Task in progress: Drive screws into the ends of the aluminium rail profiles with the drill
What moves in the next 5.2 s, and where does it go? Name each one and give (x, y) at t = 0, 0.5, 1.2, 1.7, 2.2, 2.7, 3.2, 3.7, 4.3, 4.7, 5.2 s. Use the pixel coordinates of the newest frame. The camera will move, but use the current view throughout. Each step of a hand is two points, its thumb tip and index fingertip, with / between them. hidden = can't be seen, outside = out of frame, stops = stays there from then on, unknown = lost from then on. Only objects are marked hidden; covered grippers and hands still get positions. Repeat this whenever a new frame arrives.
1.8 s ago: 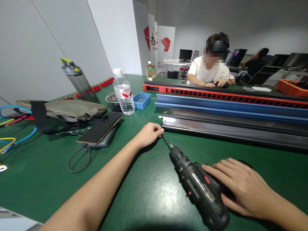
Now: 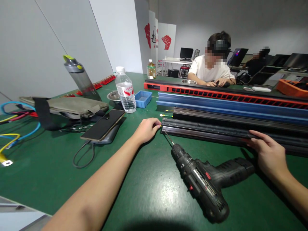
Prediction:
black cordless drill: (204, 179) (205, 179) (195, 176) (193, 176) (188, 191) (187, 195) (180, 196) (178, 194) (177, 191) stops
dark grey aluminium rail profile: (230, 134) (227, 134) (227, 134) (227, 134) (229, 141) (225, 140) (220, 139) (222, 138) (226, 138) stops
left hand: (161, 126)/(161, 128) (161, 127)/(161, 128) (160, 126)/(161, 128) (161, 126)/(163, 126) (159, 130)/(162, 131) stops
right hand: (250, 137)/(247, 132) (226, 186)/(213, 162) (216, 183)/(209, 163) (215, 184)/(209, 164) (214, 204)/(206, 177) (208, 206)/(199, 190) (202, 208)/(198, 199) (206, 215)/(203, 202) (199, 212)/(199, 198) (199, 213)/(200, 197) (202, 213)/(202, 198)

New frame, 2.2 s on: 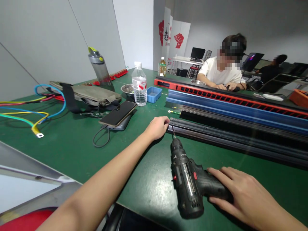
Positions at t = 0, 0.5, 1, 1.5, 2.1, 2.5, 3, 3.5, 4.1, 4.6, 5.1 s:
black cordless drill: (190, 180) (188, 183) (182, 183) (181, 181) (180, 178) (179, 178) (180, 178) stops
dark grey aluminium rail profile: (234, 141) (230, 139) (225, 138) (226, 137) (230, 138) (230, 138) (230, 138) (230, 138) (233, 139) (231, 139) (228, 141)
right hand: (213, 193)/(208, 169) (208, 193)/(200, 180) (202, 194)/(199, 186) (205, 199)/(204, 189) (200, 196)/(201, 186) (200, 198)/(201, 185) (202, 198)/(203, 185) (201, 198)/(203, 184) (201, 196)/(201, 183) (202, 197)/(202, 185) (201, 197)/(202, 187)

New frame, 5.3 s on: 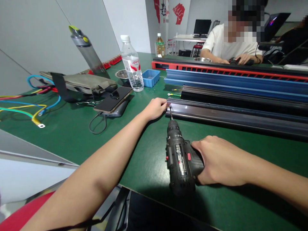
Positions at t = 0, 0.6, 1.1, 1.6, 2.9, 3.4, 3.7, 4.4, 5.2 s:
dark grey aluminium rail profile: (234, 117) (239, 118) (239, 118) (242, 118) (247, 119) stops
right hand: (201, 175)/(203, 166) (202, 177)/(202, 167) (201, 177)/(203, 166) (201, 177)/(204, 165) (200, 178)/(200, 165) (199, 178)/(197, 161) (199, 179)/(195, 161) (198, 176)/(196, 160) (198, 175)/(198, 161)

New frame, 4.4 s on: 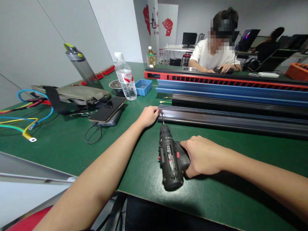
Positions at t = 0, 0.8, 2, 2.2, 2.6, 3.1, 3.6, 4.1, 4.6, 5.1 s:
dark grey aluminium rail profile: (228, 119) (228, 120) (222, 119) stops
right hand: (188, 174)/(187, 160) (189, 173)/(188, 161) (183, 170)/(184, 159) (182, 170)/(183, 160) (182, 173)/(183, 163) stops

